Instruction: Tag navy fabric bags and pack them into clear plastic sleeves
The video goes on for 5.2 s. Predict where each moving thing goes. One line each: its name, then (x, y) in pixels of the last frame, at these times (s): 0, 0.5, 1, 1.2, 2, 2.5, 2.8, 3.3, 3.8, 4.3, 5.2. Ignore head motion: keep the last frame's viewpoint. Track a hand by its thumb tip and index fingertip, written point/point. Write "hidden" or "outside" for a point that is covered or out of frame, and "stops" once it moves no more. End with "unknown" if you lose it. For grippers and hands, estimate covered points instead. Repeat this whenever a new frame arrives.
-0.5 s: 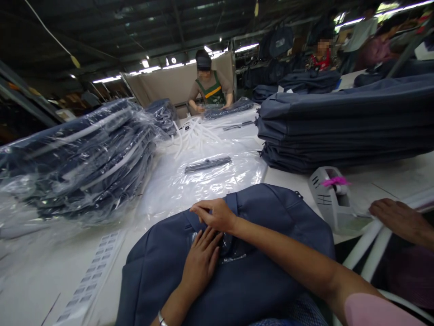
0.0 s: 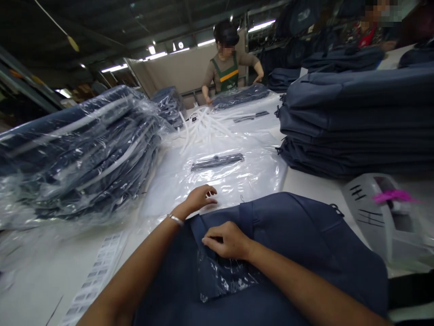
navy fabric bag: (254, 272) (255, 249) (245, 245) stops
clear plastic sleeve: (214, 177) (212, 173) (204, 174) (205, 174) (199, 179) (198, 179) (210, 179) (205, 179) (206, 178) (206, 179) (205, 183)
left hand: (217, 202)/(216, 195) (218, 186)/(216, 192) (216, 177)/(217, 181) (215, 176)/(216, 180) (211, 173)/(214, 177) (220, 186)/(219, 180) (188, 187)/(193, 183) (157, 203)/(162, 196) (153, 204)/(156, 197) (155, 207)/(158, 203) (148, 222)/(159, 223)
right hand: (204, 242)/(205, 245) (212, 218)/(210, 225) (215, 178)/(217, 167) (218, 179)/(215, 173) (219, 181)/(220, 171) (273, 166)/(267, 164) (300, 154)/(292, 153) (292, 149)/(286, 149) (296, 156)/(294, 157) (290, 175)/(285, 166) (305, 176)/(300, 178)

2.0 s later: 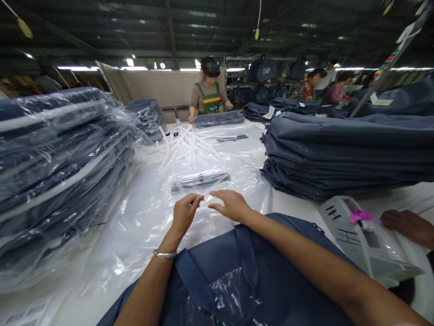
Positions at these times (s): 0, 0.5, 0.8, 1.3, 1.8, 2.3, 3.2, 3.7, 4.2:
navy fabric bag: (248, 285) (248, 285) (248, 285) (248, 285) (248, 285) (248, 285) (248, 285) (248, 285) outside
clear plastic sleeve: (193, 206) (188, 204) (202, 205) (200, 205) (201, 205) (201, 206) (202, 211) (202, 216) (202, 223)
left hand: (202, 197)/(203, 201) (211, 211)/(209, 204) (171, 214)/(176, 208) (124, 239)/(132, 227) (118, 242)/(122, 230) (121, 246)/(124, 238) (108, 274)/(123, 269) unknown
right hand: (210, 206)/(210, 193) (261, 188)/(256, 186) (284, 177)/(276, 176) (279, 173)/(273, 173) (282, 179)/(280, 180) (277, 197)/(272, 189) (291, 198)/(286, 200) unknown

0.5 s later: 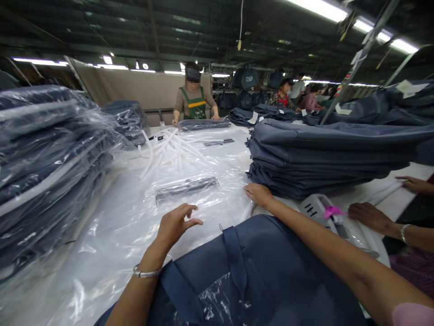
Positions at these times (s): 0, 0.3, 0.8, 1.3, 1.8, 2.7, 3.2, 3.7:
navy fabric bag: (244, 285) (244, 285) (244, 285) (244, 285) (244, 285) (244, 285) (244, 285) outside
clear plastic sleeve: (173, 213) (188, 212) (184, 212) (186, 211) (186, 212) (188, 217) (188, 223) (188, 230)
left hand: (198, 217)/(196, 210) (154, 224)/(161, 217) (97, 258)/(108, 244) (90, 263)/(95, 248) (94, 267)/(98, 257) (75, 304)/(97, 294) unknown
right hand: (247, 191)/(242, 189) (267, 180)/(260, 178) (263, 176)/(257, 176) (265, 181)/(264, 182) (262, 199)/(257, 191) (274, 199)/(270, 201) unknown

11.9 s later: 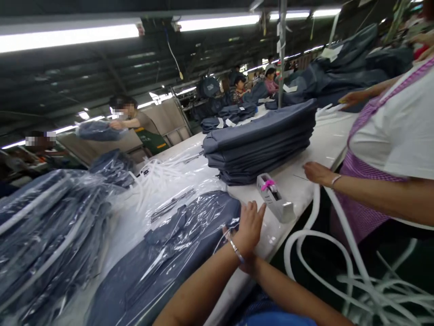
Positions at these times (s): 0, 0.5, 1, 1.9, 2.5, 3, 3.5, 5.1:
navy fabric bag: hidden hidden (179, 248) (173, 254) (167, 253) (176, 267) stops
clear plastic sleeve: (180, 267) (185, 254) (197, 263) (193, 270) (196, 264) (175, 280) (191, 269) (191, 269)
left hand: (261, 227)/(264, 206) (270, 223)/(274, 224) (233, 261)/(232, 242) outside (141, 312)/(134, 297) outside unknown

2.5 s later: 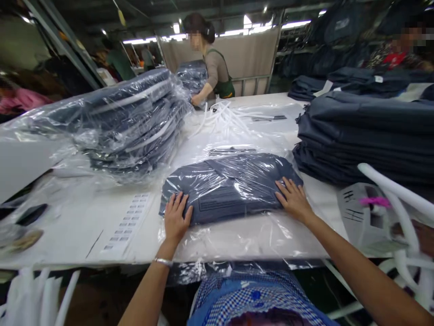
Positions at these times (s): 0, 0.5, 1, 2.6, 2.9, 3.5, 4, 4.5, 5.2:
navy fabric bag: (232, 187) (260, 199) stops
clear plastic sleeve: (234, 208) (233, 210) (252, 214) (252, 214) (252, 214) (252, 214) (246, 211) (254, 214) (268, 222)
white foam strip: hidden hidden outside hidden (118, 259) (263, 230) (343, 268) (331, 294) (248, 254)
left hand: (191, 207)/(188, 195) (160, 242)/(160, 229) outside unknown

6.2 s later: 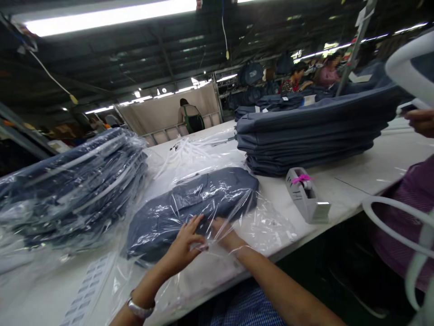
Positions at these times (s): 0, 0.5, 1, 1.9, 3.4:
navy fabric bag: (193, 213) (193, 213) (205, 199) (204, 203) (204, 202)
clear plastic sleeve: (202, 234) (203, 230) (211, 219) (210, 224) (210, 223)
left hand: (205, 246)/(206, 248) (212, 255)/(215, 254) (174, 227)/(176, 217) (200, 284)/(203, 274) (181, 255)/(183, 249)
right hand: (212, 226)/(205, 225) (213, 276)/(206, 279) (219, 202)/(216, 192) (217, 202)/(215, 193) (217, 216)/(211, 200)

